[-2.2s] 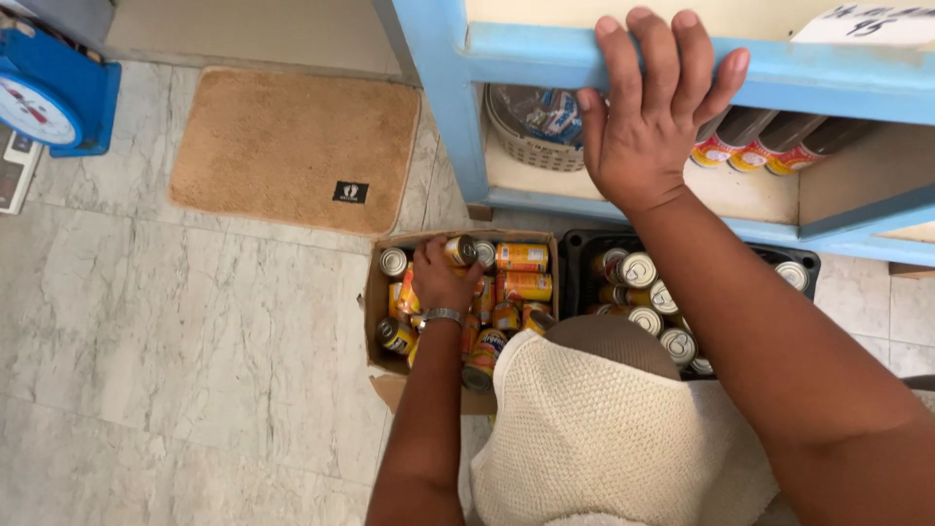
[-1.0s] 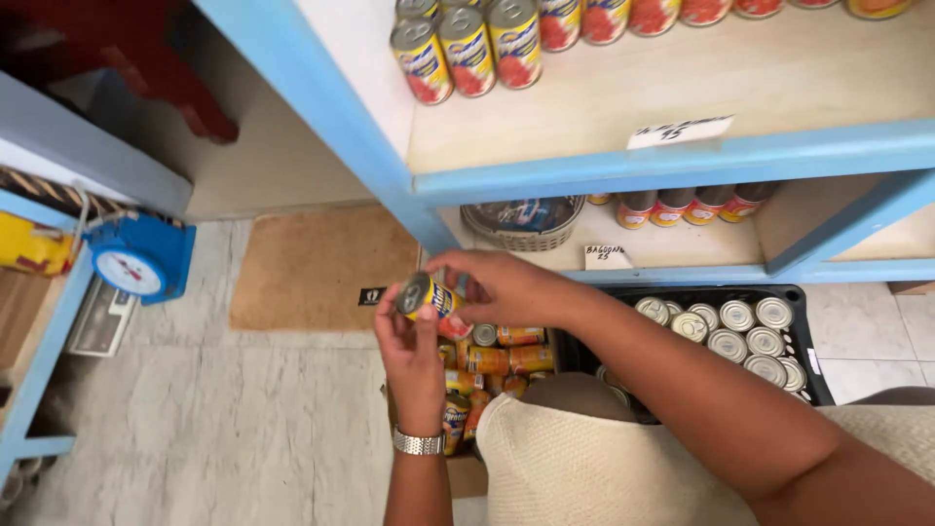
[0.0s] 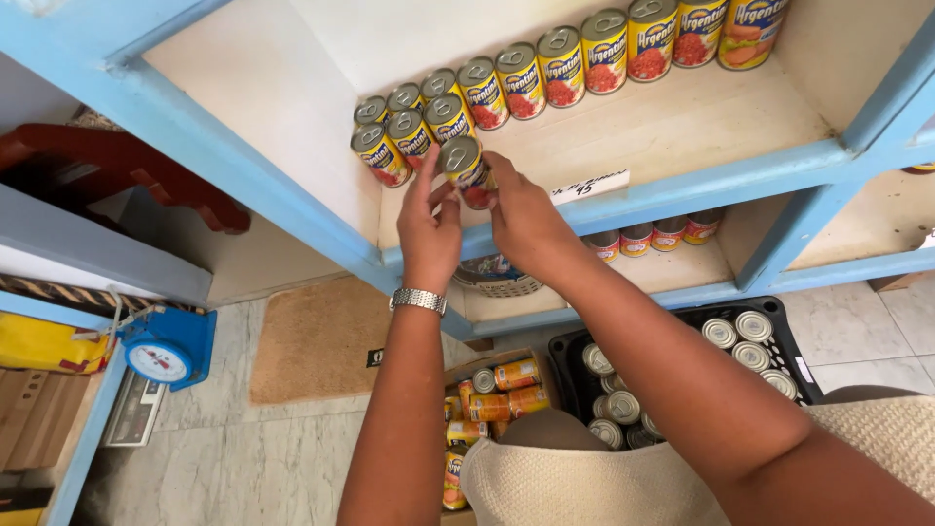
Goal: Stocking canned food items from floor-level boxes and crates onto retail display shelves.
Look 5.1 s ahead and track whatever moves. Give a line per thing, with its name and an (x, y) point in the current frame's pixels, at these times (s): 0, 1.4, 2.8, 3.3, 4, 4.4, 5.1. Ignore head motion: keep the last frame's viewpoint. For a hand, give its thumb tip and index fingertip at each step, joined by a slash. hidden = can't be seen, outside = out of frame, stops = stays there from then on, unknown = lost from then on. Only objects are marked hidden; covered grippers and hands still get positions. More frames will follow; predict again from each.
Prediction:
yellow Argentina corned beef can: (467, 169) (477, 118) (471, 121) hidden hidden hidden hidden
left hand: (452, 198)/(431, 146) (460, 186)/(461, 135) (461, 194)/(462, 140) (447, 221)/(440, 194) (398, 424)/(393, 405) (425, 412)/(410, 411) (466, 463)/(445, 432)
right hand: (498, 202)/(484, 155) (487, 155)/(500, 107) (482, 160)/(483, 129) (437, 212)/(438, 192) (459, 260)/(421, 230) (458, 265)/(422, 233) (487, 402)/(475, 393)

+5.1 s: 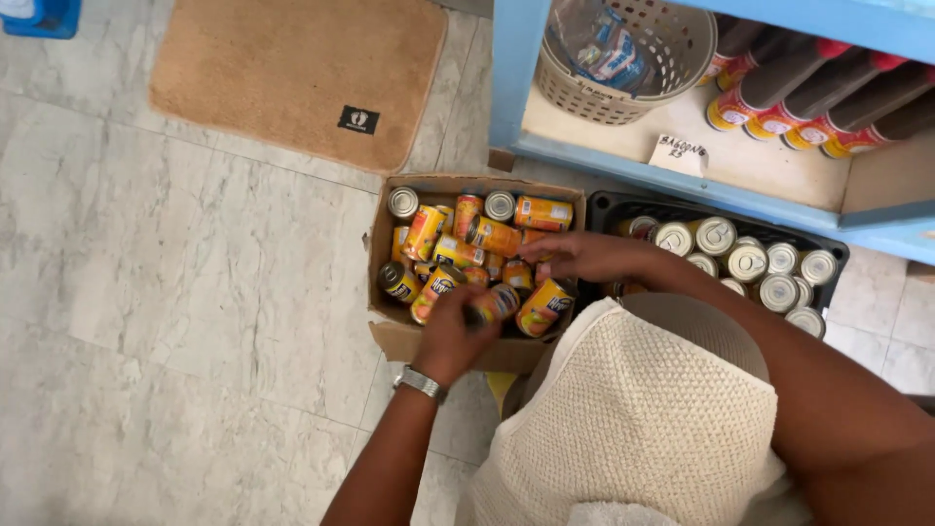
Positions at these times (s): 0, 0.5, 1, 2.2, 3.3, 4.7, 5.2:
yellow Argentina corned beef can: (399, 282) (399, 282) (399, 282) (399, 282) (392, 270) (538, 172) outside
large yellow Argentina meat loaf can: (435, 294) (435, 294) (435, 294) (459, 282) (459, 308) stops
large yellow Argentina meat loaf can: (544, 307) (541, 291) (506, 249) (516, 248) stops
left hand: (499, 328)/(481, 285) (527, 312)/(505, 271) (495, 262)/(496, 248) (436, 276)/(444, 268) (399, 291)/(394, 249) (533, 190)/(516, 146) outside
right hand: (542, 268)/(519, 249) (562, 306)/(528, 277) (527, 228)/(513, 218) (578, 298)/(542, 252) (563, 294)/(551, 265) (609, 191)/(582, 155) (916, 35)/outside

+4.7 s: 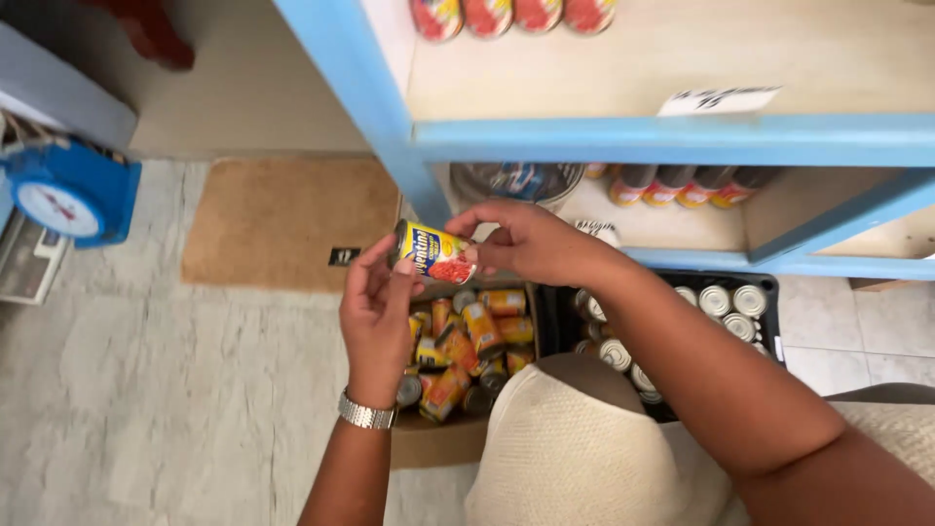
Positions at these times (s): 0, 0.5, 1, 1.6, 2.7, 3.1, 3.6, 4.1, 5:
yellow Argentina corned beef can: (435, 253) (565, 56) outside outside outside outside stops
left hand: (412, 264)/(401, 239) (543, 80)/(525, 68) (640, 13)/outside (633, 44)/(635, 35) (625, 42)/outside (577, 61)/(596, 16) (391, 350)/(393, 339) (418, 376)/(413, 371) (421, 378)/(411, 357)
right hand: (471, 255)/(452, 236) (565, 139)/(599, 33) (600, 77)/(661, 1) outside (685, 7)/outside outside unknown

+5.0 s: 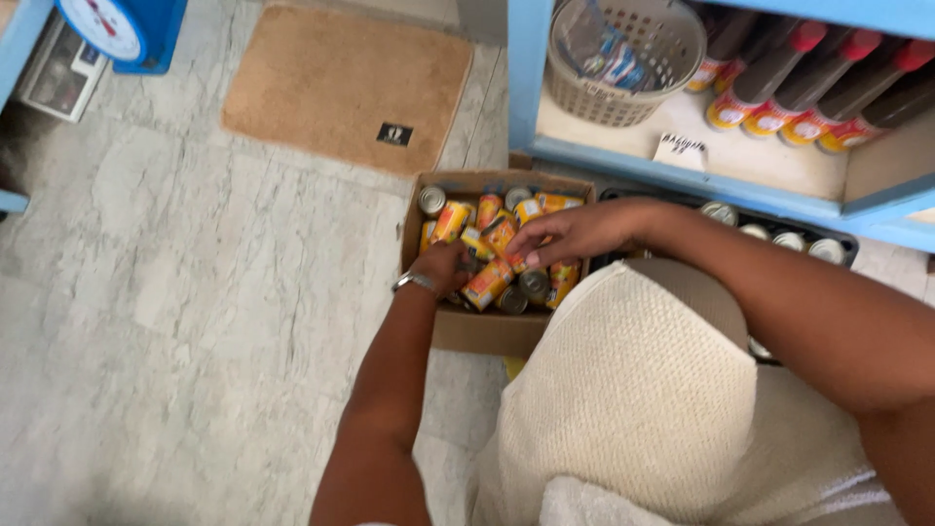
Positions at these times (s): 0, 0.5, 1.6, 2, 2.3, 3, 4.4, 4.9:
yellow Argentina corned beef can: (476, 244) (518, 184) outside outside outside outside hidden outside
left hand: (467, 280)/(461, 258) (482, 186)/(486, 175) outside outside outside outside (929, 20)/(907, 20) (694, 258)/(726, 204)
right hand: (531, 263)/(511, 257) (532, 203)/(523, 170) outside outside outside outside unknown

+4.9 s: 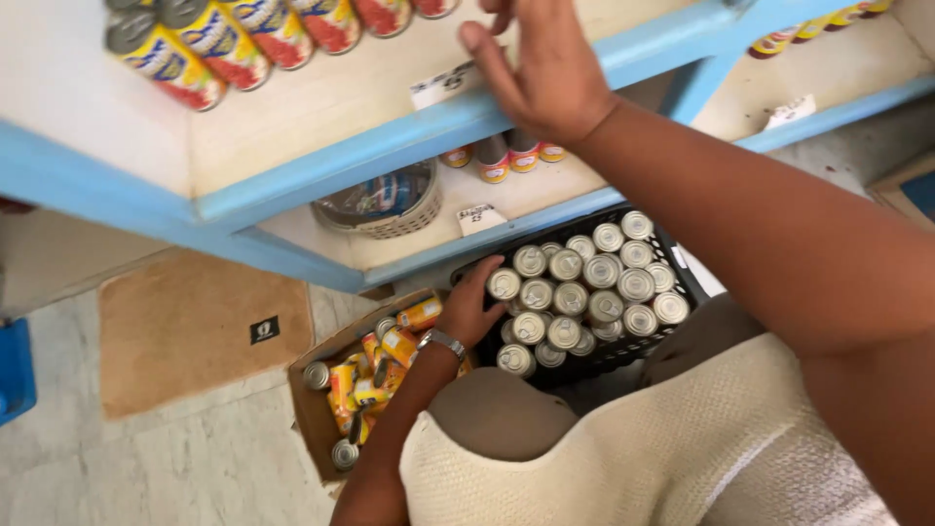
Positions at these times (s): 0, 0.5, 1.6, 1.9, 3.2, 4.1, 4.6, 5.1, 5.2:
yellow Argentina corned beef can: hidden (486, 289) outside outside outside outside outside stops
left hand: (508, 308)/(498, 255) (470, 290)/(453, 275) outside outside (397, 1)/(431, 22) (373, 4)/(383, 6) (373, 8)/(388, 1) outside outside
right hand: (481, 28)/(495, 11) (455, 55)/(462, 18) outside (554, 27)/outside (515, 27)/(518, 13) (494, 6)/outside outside outside outside

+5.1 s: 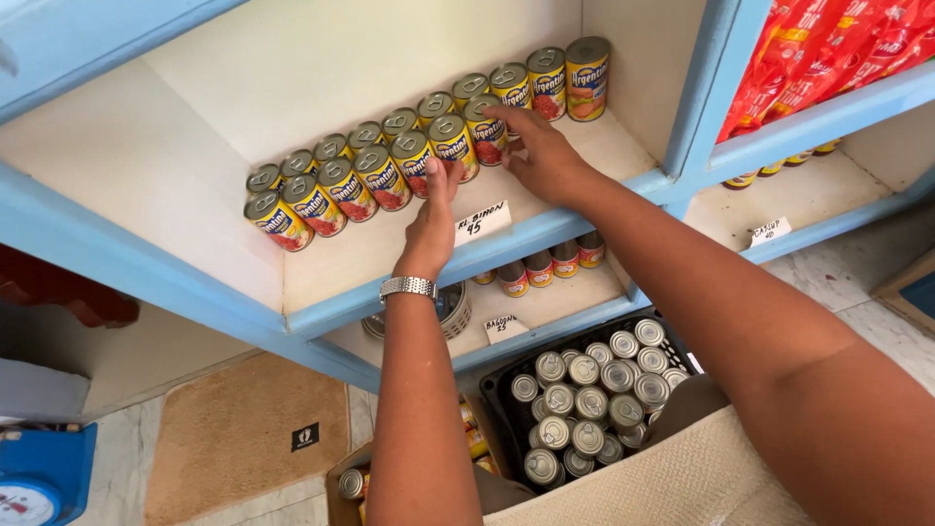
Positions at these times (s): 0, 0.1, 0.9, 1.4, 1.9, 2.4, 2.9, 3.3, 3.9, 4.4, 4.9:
yellow Argentina corned beef can: hidden hidden hidden hidden hidden hidden (541, 346) (538, 315) (549, 202) (553, 125) (540, 115)
left hand: (433, 163)/(460, 161) (432, 162)/(458, 161) (430, 159)/(460, 157) (429, 157)/(445, 148) (458, 196)/(472, 203) (552, 357)/(560, 329) (553, 353)/(538, 332) (529, 284)/(527, 304) (508, 192)/(513, 177) (601, 193)/(566, 150) (621, 185)/(552, 136)
right hand: (508, 162)/(485, 109) (508, 160)/(485, 108) (497, 156)/(483, 108) (498, 147)/(488, 106) unknown

